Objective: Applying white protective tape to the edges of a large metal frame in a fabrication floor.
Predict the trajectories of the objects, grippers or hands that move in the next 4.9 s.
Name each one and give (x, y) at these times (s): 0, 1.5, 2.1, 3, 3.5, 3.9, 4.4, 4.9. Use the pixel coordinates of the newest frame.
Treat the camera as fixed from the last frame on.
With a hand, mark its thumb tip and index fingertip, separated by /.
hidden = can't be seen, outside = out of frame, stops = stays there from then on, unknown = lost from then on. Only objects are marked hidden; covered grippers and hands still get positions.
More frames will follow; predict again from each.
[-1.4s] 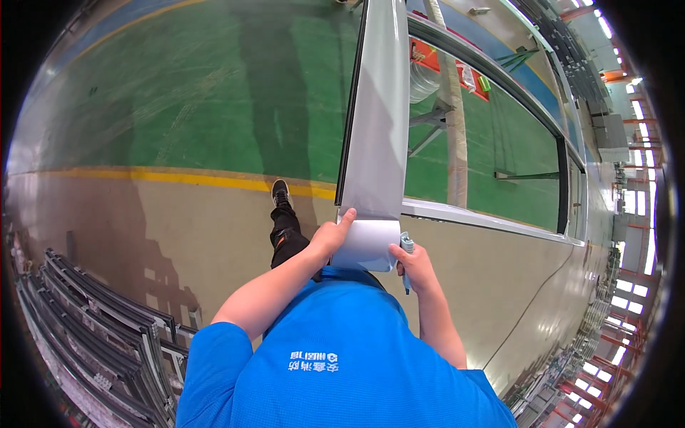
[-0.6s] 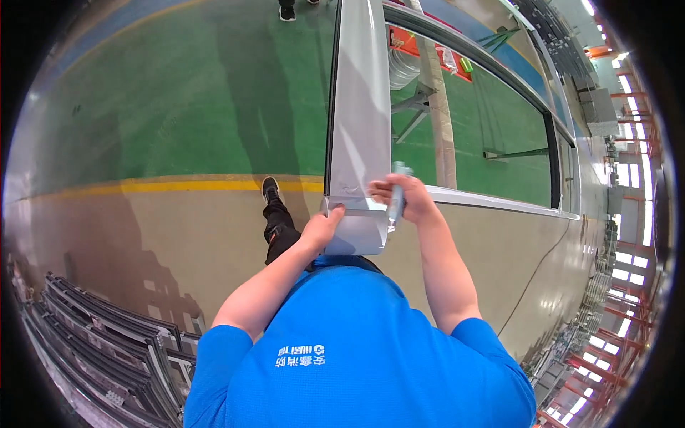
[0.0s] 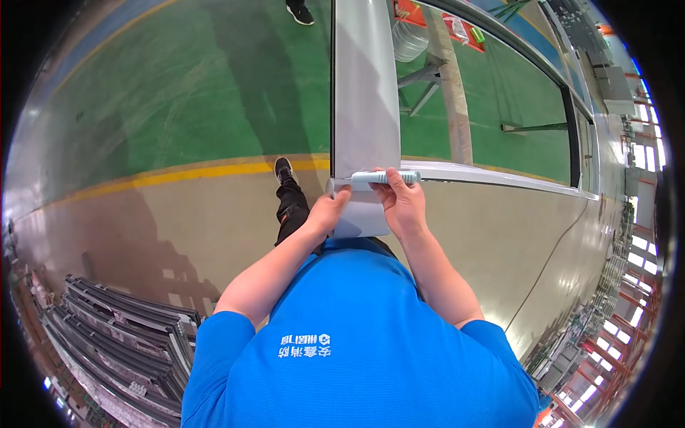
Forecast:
white protective tape roll: (360, 216) (354, 212) (358, 202) (458, 208) (464, 198) (469, 199) (466, 195) (464, 172)
light blue utility knife: (383, 178) (376, 206) (368, 205) (440, 236) (445, 227) (451, 229) (453, 222) (449, 206)
large metal frame: (366, 86) (366, 86) (366, 86) (366, 66) (375, 64) (371, 63) (367, 67) (360, 60)
left hand: (347, 189)/(347, 202) (339, 181)/(311, 145) (374, 196)/(380, 152) (322, 148)/(320, 136) (336, 136)/(337, 141) (340, 134)/(337, 140) (340, 137)/(338, 142) (335, 139)/(336, 148)
right hand: (395, 169)/(384, 170) (362, 216)/(370, 207) (356, 218)/(366, 198) (451, 223)/(448, 223) (458, 214)/(452, 214) (465, 216)/(458, 215) (466, 206)/(459, 207) (467, 189)/(459, 189)

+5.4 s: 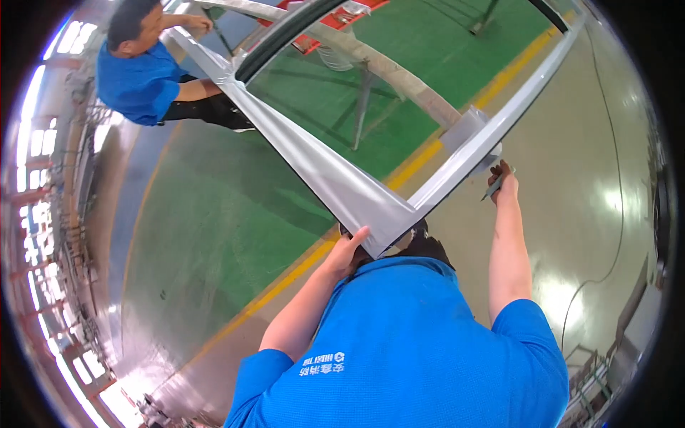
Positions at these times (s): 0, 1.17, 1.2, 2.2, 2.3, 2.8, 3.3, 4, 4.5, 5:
light blue utility knife: (496, 184) (544, 237) (543, 246) hidden hidden (396, 243) (391, 259) (428, 273) (448, 234) (427, 228)
large metal frame: (300, 152) (273, 148) stops
left hand: (362, 227)/(370, 227) (398, 200)/(396, 201) (396, 201)/(394, 202) (371, 214)/(361, 212) (369, 210)/(361, 207) (360, 232)/(352, 232) (364, 236)/(360, 242) (372, 222)/(360, 212) (261, 148)/(267, 150) (283, 128)/(283, 134)
right hand: (503, 158)/(498, 165) (556, 230)/(561, 231) (548, 235)/(554, 237) (387, 224)/(384, 220) (386, 225)/(382, 220) (382, 234)/(382, 224) (383, 251)/(385, 244) (422, 261)/(423, 257) (433, 230)/(438, 230) (412, 225)/(418, 225)

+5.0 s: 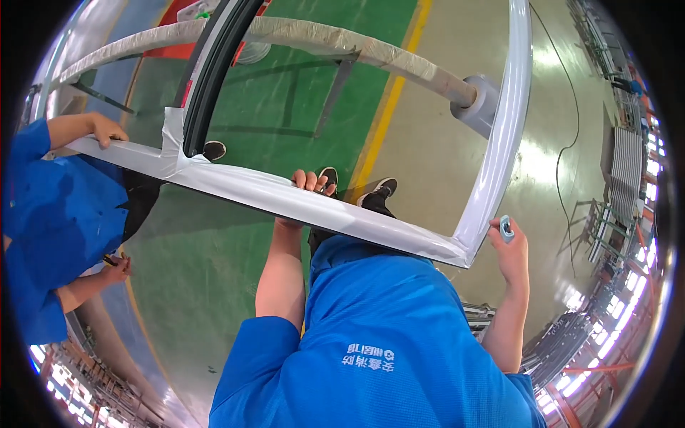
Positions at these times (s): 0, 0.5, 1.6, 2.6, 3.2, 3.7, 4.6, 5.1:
light blue utility knife: (506, 228) (506, 223) (519, 235) (549, 213) (583, 129) (572, 42) (564, 41) (577, 179)
left hand: (295, 182)/(298, 188) (258, 202)/(271, 187) (275, 202)/(298, 186) (440, 255)/(444, 281) (546, 114)/(534, 110) (553, 67)/(542, 66) (569, 55)/(566, 41) (578, 173)/(574, 186)
right hand: (493, 231)/(495, 227) (492, 226)/(493, 222) (507, 236)/(508, 231) (546, 213)/(549, 210) (599, 135)/(584, 125) (581, 40)/(571, 37) (568, 47)/(558, 50) (579, 181)/(576, 184)

